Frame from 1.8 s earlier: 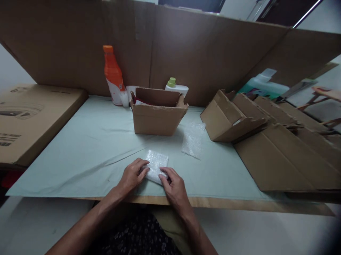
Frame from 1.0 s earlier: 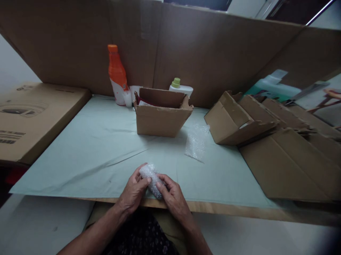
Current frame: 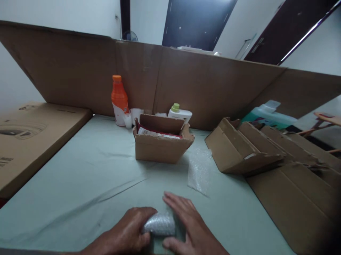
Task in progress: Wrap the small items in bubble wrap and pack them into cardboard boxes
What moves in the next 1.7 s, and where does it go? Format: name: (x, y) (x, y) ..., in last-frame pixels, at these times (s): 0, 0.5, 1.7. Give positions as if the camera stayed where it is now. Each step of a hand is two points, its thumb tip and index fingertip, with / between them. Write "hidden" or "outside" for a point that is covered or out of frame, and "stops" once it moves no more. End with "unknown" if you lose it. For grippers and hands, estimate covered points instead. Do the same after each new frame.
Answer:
bubble wrap bundle: (160, 225) (196, 157) (158, 142)
left hand: (149, 236)/(160, 225) (162, 148)/(161, 132) (149, 149)/(155, 142)
right hand: (166, 238)/(162, 201) (199, 164)/(194, 157) (162, 145)/(161, 144)

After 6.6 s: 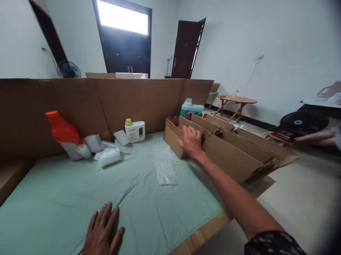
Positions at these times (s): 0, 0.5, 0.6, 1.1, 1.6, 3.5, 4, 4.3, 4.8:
cardboard box with red and pink packets: (180, 138) (171, 145) (151, 157) (111, 191) (127, 170) (121, 188) (118, 191) (116, 193) (113, 197)
long bubble wrap strip: (109, 157) (109, 157) (109, 157) (109, 157) (109, 157) (109, 157) (111, 148) (160, 141) (163, 176)
left hand: (117, 227)/(118, 210) (114, 219)/(106, 201) (114, 213)/(96, 195) (93, 227)/(86, 218) (107, 196)/(105, 188) unknown
right hand: (179, 140)/(182, 130) (177, 132)/(177, 136) (162, 144)/(161, 148) (152, 199)/(151, 174) (156, 179)/(154, 172) (144, 162)/(144, 164) (122, 146)/(126, 148) (167, 146)/(171, 146) (171, 193)/(164, 184)

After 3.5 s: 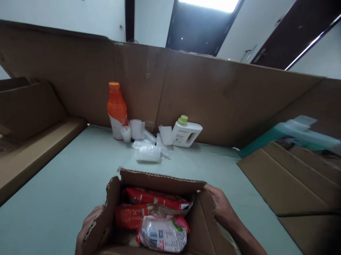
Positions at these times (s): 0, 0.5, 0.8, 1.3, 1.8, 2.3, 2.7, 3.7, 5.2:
cardboard box with red and pink packets: (157, 220) (151, 221) (148, 221) (143, 222) (164, 188) (164, 174) stops
long bubble wrap strip: (148, 152) (153, 146) (240, 179) (238, 254) (238, 254) (238, 254) outside outside outside
right hand: (195, 192)/(190, 190) (168, 151)/(170, 155) (257, 196)/(259, 197) outside (183, 215)/(181, 193) (214, 208)/(209, 196) (248, 214)/(252, 211) (229, 251)/(222, 240) outside

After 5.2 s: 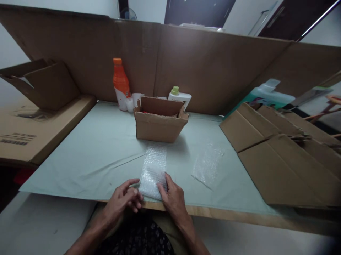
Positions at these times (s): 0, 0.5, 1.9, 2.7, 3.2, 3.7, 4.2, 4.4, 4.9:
long bubble wrap strip: (153, 170) (154, 166) (154, 170) (153, 166) (150, 168) (149, 167) (150, 170) (150, 169) (151, 180)
left hand: (140, 187)/(140, 182) (148, 189)/(156, 183) (144, 194)/(150, 188) (146, 196)/(150, 186) (144, 188)/(150, 182) (144, 180)/(147, 172) (144, 174)/(146, 168) (142, 178)/(141, 168) (150, 176)/(153, 174)
right hand: (160, 183)/(161, 173) (163, 179)/(166, 166) (157, 170)/(156, 168) (161, 179)/(155, 169) (160, 180)/(154, 180) (158, 183)/(154, 178) (154, 185)/(152, 177) (158, 181)/(155, 175) (160, 180)/(160, 171)

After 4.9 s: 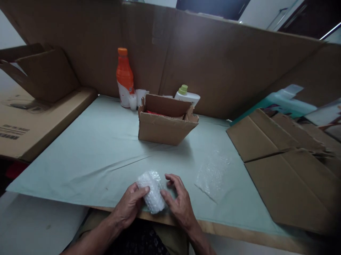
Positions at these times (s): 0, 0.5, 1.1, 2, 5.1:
cardboard box with red and pink packets: (167, 122) (167, 122) (168, 120) (170, 118) outside
long bubble wrap strip: (152, 191) (164, 183) (184, 108) (168, 117) hidden
left hand: (152, 185)/(154, 182) (151, 149)/(153, 134) (149, 130)/(157, 129) (147, 121)/(133, 100) outside
right hand: (161, 190)/(162, 178) (166, 183)/(164, 181) (193, 112)/(190, 110) (208, 122)/(207, 120) (61, 150)/(60, 141)

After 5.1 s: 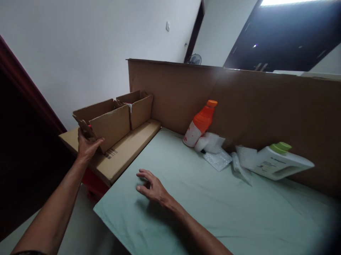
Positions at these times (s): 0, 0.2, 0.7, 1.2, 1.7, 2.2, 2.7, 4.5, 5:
cardboard box with red and pink packets: (106, 126) (105, 125) hidden hidden hidden (126, 130) (126, 130) (126, 130) hidden
cardboard box with snack bags: hidden hidden hidden hidden hidden outside (239, 232) outside outside
small bubble wrap sheet: (241, 170) (241, 170) (241, 170) (241, 170) (241, 170) (241, 170) (241, 170) (241, 170) (300, 207)
left hand: (106, 136)/(91, 127) (107, 145)/(93, 135) outside outside outside outside/(197, 203) outside/(189, 186) (226, 252)/(211, 213) (222, 247)/(215, 221)
right hand: (136, 189)/(134, 176) (150, 203)/(146, 189) outside unknown

